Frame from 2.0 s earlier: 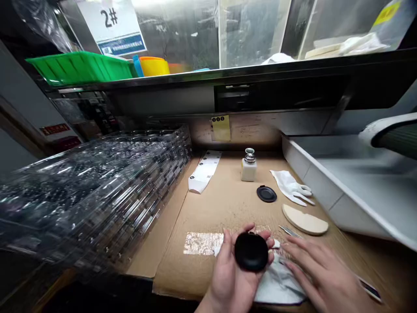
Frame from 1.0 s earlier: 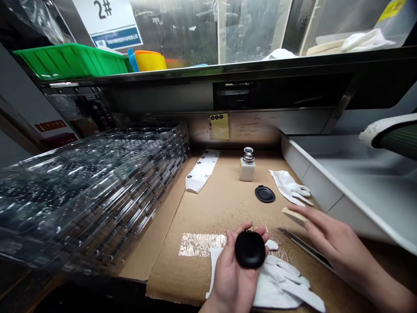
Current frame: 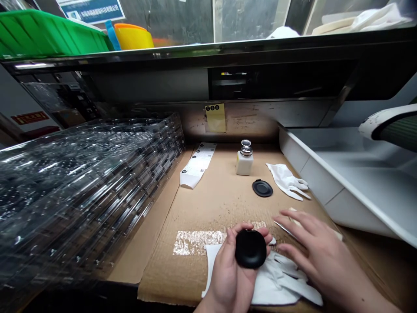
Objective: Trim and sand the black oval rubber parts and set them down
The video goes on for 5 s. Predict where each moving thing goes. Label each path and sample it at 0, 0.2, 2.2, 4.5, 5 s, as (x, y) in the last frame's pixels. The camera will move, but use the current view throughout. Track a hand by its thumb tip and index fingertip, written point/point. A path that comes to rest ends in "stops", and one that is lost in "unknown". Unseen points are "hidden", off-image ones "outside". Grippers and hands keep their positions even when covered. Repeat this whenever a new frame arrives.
black oval rubber part: (250, 249) (250, 249) (247, 243) (203, 209) (203, 209)
metal utility knife: (287, 231) (287, 231) (262, 247) (305, 245) (305, 245)
left hand: (230, 227)/(249, 228) (232, 229)/(250, 228) (229, 232)/(238, 220) unknown
right hand: (279, 244)/(273, 219) (257, 253)/(248, 229) (266, 260)/(257, 236) unknown

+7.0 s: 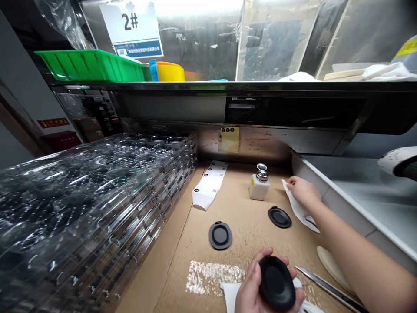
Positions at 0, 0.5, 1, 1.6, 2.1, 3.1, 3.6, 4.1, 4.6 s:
black oval rubber part: (220, 236) (220, 236) (220, 236) (220, 236) (220, 236) (220, 236) (220, 236) (241, 244) (295, 294)
black oval rubber part: (277, 283) (276, 282) (275, 282) (280, 288) (282, 287) (280, 285) (287, 290) stops
white wiping glove: (298, 207) (283, 184) (279, 180) (268, 255) (347, 275) (370, 281) (351, 276) (319, 261) (293, 259)
right hand: (286, 186)/(290, 186) (266, 168)/(269, 168) (265, 167)/(269, 167) (277, 255)/(284, 265) (328, 254)/(333, 259) (349, 247)/(352, 252) (337, 261)/(341, 260) (313, 256)/(315, 259) (298, 260)/(302, 274)

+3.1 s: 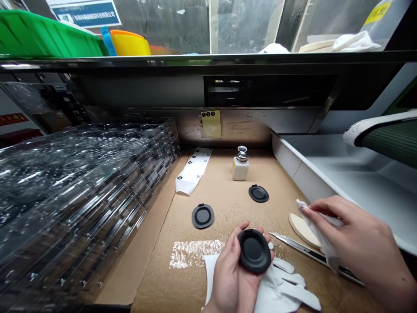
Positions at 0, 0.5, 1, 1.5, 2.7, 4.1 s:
black oval rubber part: (203, 216) (203, 216) (219, 222) (262, 255) (262, 189) (261, 191)
black oval rubber part: (253, 250) (259, 254) (259, 254) (259, 254) (259, 254) (278, 281)
black oval rubber part: (259, 193) (259, 193) (259, 193) (259, 193) (270, 186) (282, 187)
white wiping glove: (323, 235) (309, 233) (281, 225) (258, 227) (282, 195) (296, 200)
left hand: (237, 237)/(247, 226) (241, 235)/(239, 213) (226, 236)/(216, 197) (266, 274)/(254, 216) (267, 193)/(263, 181) (252, 250)/(273, 239)
right hand: (307, 210)/(311, 214) (299, 223)/(304, 223) (277, 222)/(280, 224) (265, 227)/(269, 238) (269, 182)/(271, 177) (284, 259)/(274, 256)

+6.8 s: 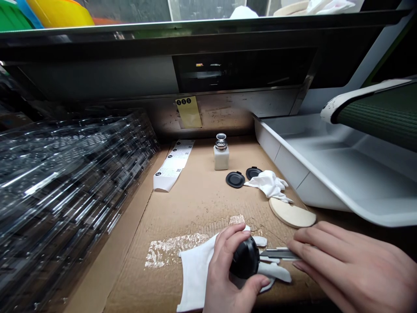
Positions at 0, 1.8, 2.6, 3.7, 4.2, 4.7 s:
black oval rubber part: (244, 256) (222, 247) stops
beige half-round sanding pad: (292, 214) hidden (236, 251) (236, 234) (269, 243) (236, 234)
metal utility knife: (287, 255) (295, 264) stops
left hand: (265, 273)/(251, 236) (205, 231)/(222, 224) (205, 229)/(222, 223) stops

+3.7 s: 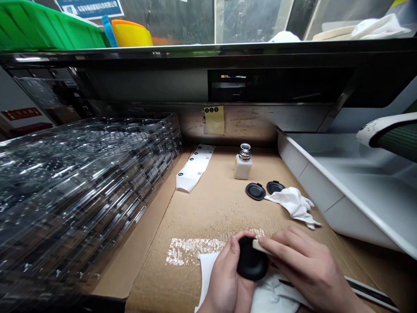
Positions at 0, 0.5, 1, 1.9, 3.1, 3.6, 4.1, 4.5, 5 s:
beige half-round sanding pad: (262, 246) (297, 263) (262, 246) (264, 273) (263, 281) (246, 278) (240, 258) (251, 283) (246, 242)
right hand: (278, 257)/(262, 244) (296, 278)/(284, 257) (284, 260)/(266, 241) (287, 291)/(266, 266) (288, 304)/(268, 278) (268, 297)/(250, 277) (255, 263)/(240, 251) (271, 294)/(254, 279) (258, 260)/(247, 242)

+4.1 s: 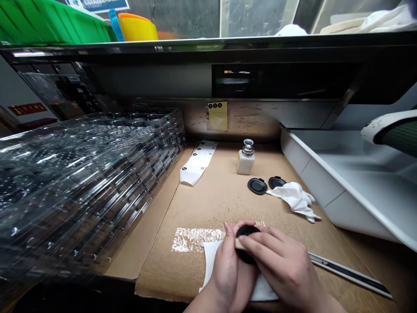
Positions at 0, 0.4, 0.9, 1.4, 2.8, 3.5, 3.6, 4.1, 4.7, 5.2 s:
beige half-round sanding pad: (241, 244) (252, 266) (247, 231) (277, 239) (238, 252) (249, 258) (263, 251) (251, 254) (258, 256) (300, 236)
right hand: (256, 249)/(241, 238) (270, 275)/(254, 263) (259, 246)/(248, 229) (274, 242)/(270, 227) (252, 265)/(240, 251) (263, 264)/(252, 256) (276, 261)/(263, 252) (268, 270)/(253, 253) (270, 265)/(254, 255) (303, 250)/(298, 233)

